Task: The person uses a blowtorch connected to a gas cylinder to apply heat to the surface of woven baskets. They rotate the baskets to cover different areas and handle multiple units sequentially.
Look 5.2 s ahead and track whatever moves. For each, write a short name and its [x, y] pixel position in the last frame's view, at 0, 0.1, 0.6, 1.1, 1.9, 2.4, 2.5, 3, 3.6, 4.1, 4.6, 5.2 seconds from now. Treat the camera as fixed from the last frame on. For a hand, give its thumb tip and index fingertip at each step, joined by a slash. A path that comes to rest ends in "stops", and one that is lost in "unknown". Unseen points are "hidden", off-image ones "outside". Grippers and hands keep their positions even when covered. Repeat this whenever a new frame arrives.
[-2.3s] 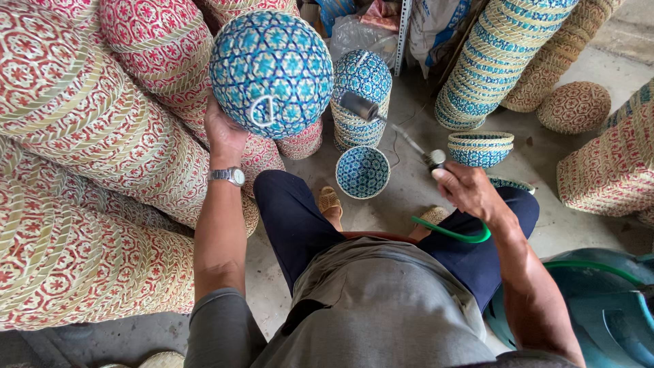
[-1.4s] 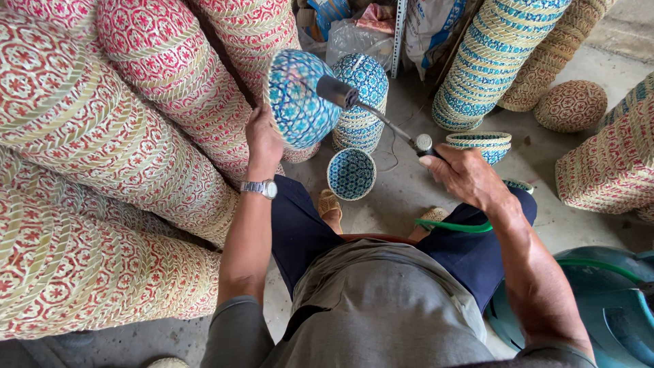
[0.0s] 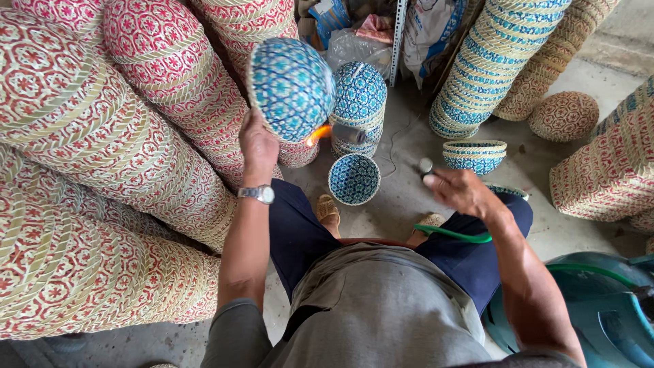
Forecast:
blue woven dome basket with white loop handle: [291, 89] [299, 98] [290, 93] [276, 92] [360, 135] [369, 161] [354, 144] [311, 107] [293, 100] [343, 123] [368, 136] [310, 110]
gas blowtorch with green hose: [399, 157] [403, 132] [397, 166] [409, 117] [420, 90] [418, 99] [405, 115] [374, 151] [376, 169] [414, 98] [434, 90] [427, 125]
left hand: [254, 111]/[264, 107] [268, 112]/[277, 111] [256, 118]/[263, 109] [295, 136]/[293, 128] [385, 190]/[384, 176] [327, 163]/[333, 161] [318, 162]/[325, 161] [299, 148]/[280, 138] [285, 142]/[269, 134] [317, 156]/[323, 148] [372, 201]/[375, 177] [298, 142]/[292, 139]
right hand: [426, 179]/[440, 194] [431, 162]/[444, 180] [421, 183]/[433, 193] [436, 150]/[450, 158] [406, 140]/[421, 142] [425, 138]/[440, 135] [423, 153]/[434, 152] [395, 178]/[410, 175] [399, 191]/[406, 182] [409, 148]/[434, 149] [419, 137]/[434, 140] [449, 164]/[461, 177]

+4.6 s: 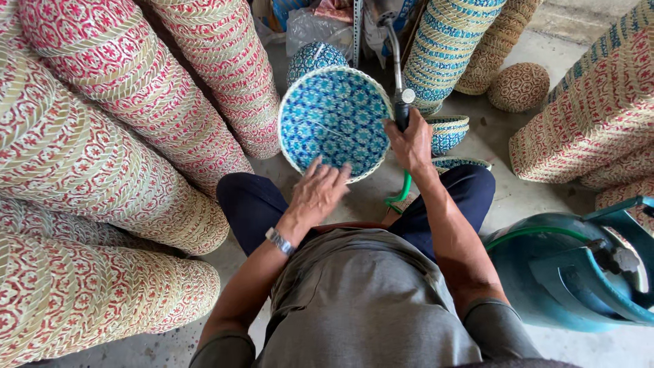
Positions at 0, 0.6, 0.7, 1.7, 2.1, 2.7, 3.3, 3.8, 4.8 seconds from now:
blue woven dome basket with white loop handle: [335, 124] [272, 101] [265, 104] [244, 91] [306, 91] [261, 76] [296, 93] [302, 94] [264, 101]
gas blowtorch with green hose: [398, 72] [393, 108] [383, 111] [368, 126] [341, 128] [409, 107] [372, 136] [360, 138] [380, 85]
left hand: [345, 190]/[346, 166] [263, 135]/[257, 133] [246, 131]/[249, 122] [255, 127]/[265, 119] [275, 155]/[286, 146] [264, 131]/[261, 121] [279, 153]/[286, 148] [286, 150]/[287, 150] [238, 124]/[243, 118]
right hand: [386, 121]/[402, 123] [418, 146]/[429, 158] [410, 141]/[421, 153] [399, 152]/[410, 143] [379, 148]/[387, 135] [437, 146]/[446, 149] [397, 156]/[405, 142] [391, 161]/[393, 140] [407, 133]/[413, 135]

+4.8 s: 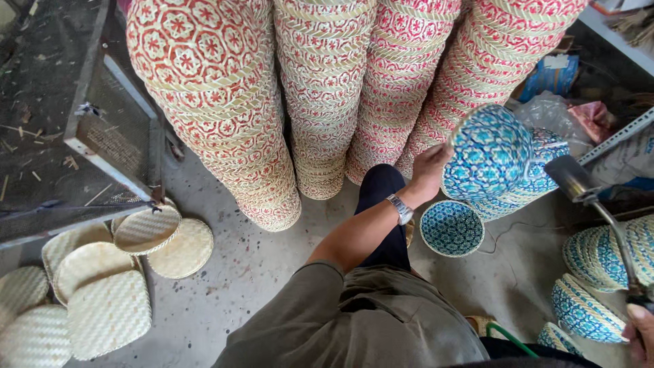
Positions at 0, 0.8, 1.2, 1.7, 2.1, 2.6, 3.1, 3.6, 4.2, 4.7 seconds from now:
blue woven dome basket with white loop handle: [486, 151] [497, 140] [513, 163] [541, 224] [494, 228] [487, 133] [504, 160] [511, 206] [489, 166] [478, 146]
gas blowtorch with green hose: [618, 237] [636, 266] outside outside [633, 219] [560, 272] [531, 241] [647, 252] [635, 258] [586, 277]
left hand: [450, 148]/[455, 147] [445, 124]/[451, 124] [487, 176]/[487, 175] [517, 257]/[533, 223] [470, 188]/[467, 190] [446, 153]/[444, 142] [461, 191]/[457, 166] [455, 204]/[464, 192] [438, 157]/[452, 142] [428, 159]/[433, 150]
right hand: [601, 298]/[602, 306] [642, 330]/[636, 353] [616, 298]/[631, 317] [610, 266]/[620, 279] [597, 265]/[610, 281] [564, 324]/[581, 326] [537, 277]/[556, 279] [621, 294]/[605, 312] [629, 314]/[637, 331] [601, 329]/[594, 356]

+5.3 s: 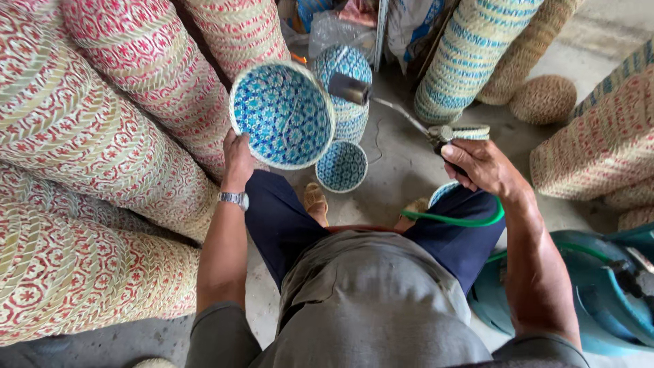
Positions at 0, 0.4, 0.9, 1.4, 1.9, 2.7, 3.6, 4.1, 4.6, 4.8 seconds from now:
blue woven dome basket with white loop handle: [281, 114] [293, 108] [285, 110] [308, 110] [348, 133] [283, 96] [301, 79] [329, 63] [339, 60] [338, 66]
gas blowtorch with green hose: [413, 120] [416, 117] [418, 123] [417, 90] [404, 82] [409, 127] [442, 72] [432, 62] [410, 68] [410, 70]
left hand: [246, 134]/[248, 126] [275, 144]/[268, 128] [254, 131]/[253, 119] [299, 154]/[294, 141] [363, 200]/[351, 159] [240, 120]/[256, 104] [263, 100]/[273, 87] [296, 81]/[304, 75] [328, 54]/[313, 43] [331, 56]/[330, 53]
right hand: [445, 148]/[454, 171] [446, 150]/[452, 172] [452, 153]/[458, 175] [415, 143]/[432, 144] [396, 127]/[409, 129] [426, 155]/[436, 171] [447, 112]/[447, 129] [436, 88]/[435, 104] [415, 90]/[414, 104] [414, 93]/[413, 104]

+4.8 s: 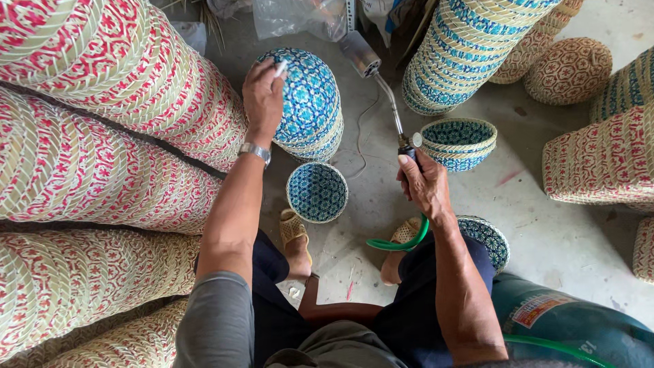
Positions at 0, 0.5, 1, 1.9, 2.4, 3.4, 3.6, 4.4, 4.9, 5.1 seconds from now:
blue woven dome basket with white loop handle: [293, 96] [309, 93] stops
blue woven bowl basket: [317, 192] [317, 192] [317, 192] [326, 192] [348, 207] [228, 175] [238, 189] [254, 176] [273, 181] [271, 186]
gas blowtorch with green hose: [396, 117] [412, 106] [422, 99] [421, 99] [428, 99] [385, 282] [397, 295] [323, 318] [338, 284] [340, 309]
left hand: [283, 75]/[283, 68] [324, 151]/[315, 135] [354, 218]/[336, 194] [315, 199]/[286, 194] [338, 225]/[329, 219] [239, 237]/[219, 212] [234, 246]/[214, 220] [230, 231]/[202, 198] [256, 241]/[228, 205] [263, 246]/[254, 217]
right hand: [402, 156]/[400, 167] [413, 147]/[411, 155] [418, 144]/[420, 148] [414, 148]/[417, 153] [423, 146]/[422, 148] [411, 334]/[418, 340] [416, 342]/[424, 351] outside [364, 346]/[379, 323] [377, 365]/[391, 345]

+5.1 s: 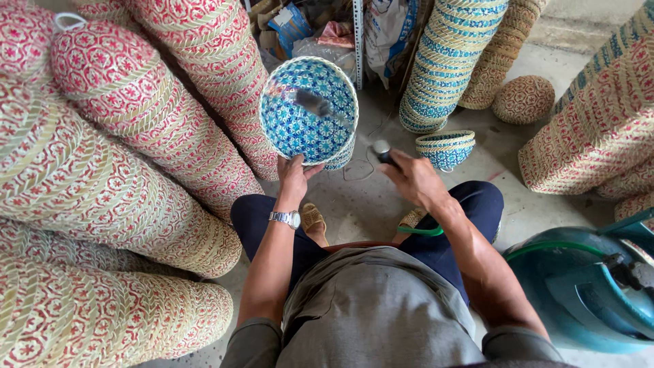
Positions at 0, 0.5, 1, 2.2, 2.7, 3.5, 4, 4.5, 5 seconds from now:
blue woven bowl basket: [309, 110] [343, 134] [342, 166] [278, 116] [287, 118] [277, 115] [303, 134] [278, 132] [271, 149]
gas blowtorch with green hose: [358, 132] [395, 91] [386, 103] [332, 171] [357, 141] [386, 152] [360, 133] [403, 150] [392, 152]
left hand: [302, 155]/[296, 139] [327, 176]/[317, 165] [301, 168]/[302, 165] [280, 163]/[249, 157] [288, 165]/[259, 159] [248, 144]/[238, 140] [263, 139]/[267, 146] [233, 113]/[232, 112] [258, 112]/[252, 95]
right hand: [383, 167]/[390, 162] [389, 141]/[404, 140] [398, 146]/[409, 144] [358, 193]/[364, 187] [379, 170]/[387, 169] [411, 180]/[418, 200] [383, 164]/[392, 175] [428, 179]/[433, 201] [422, 176]/[427, 195]

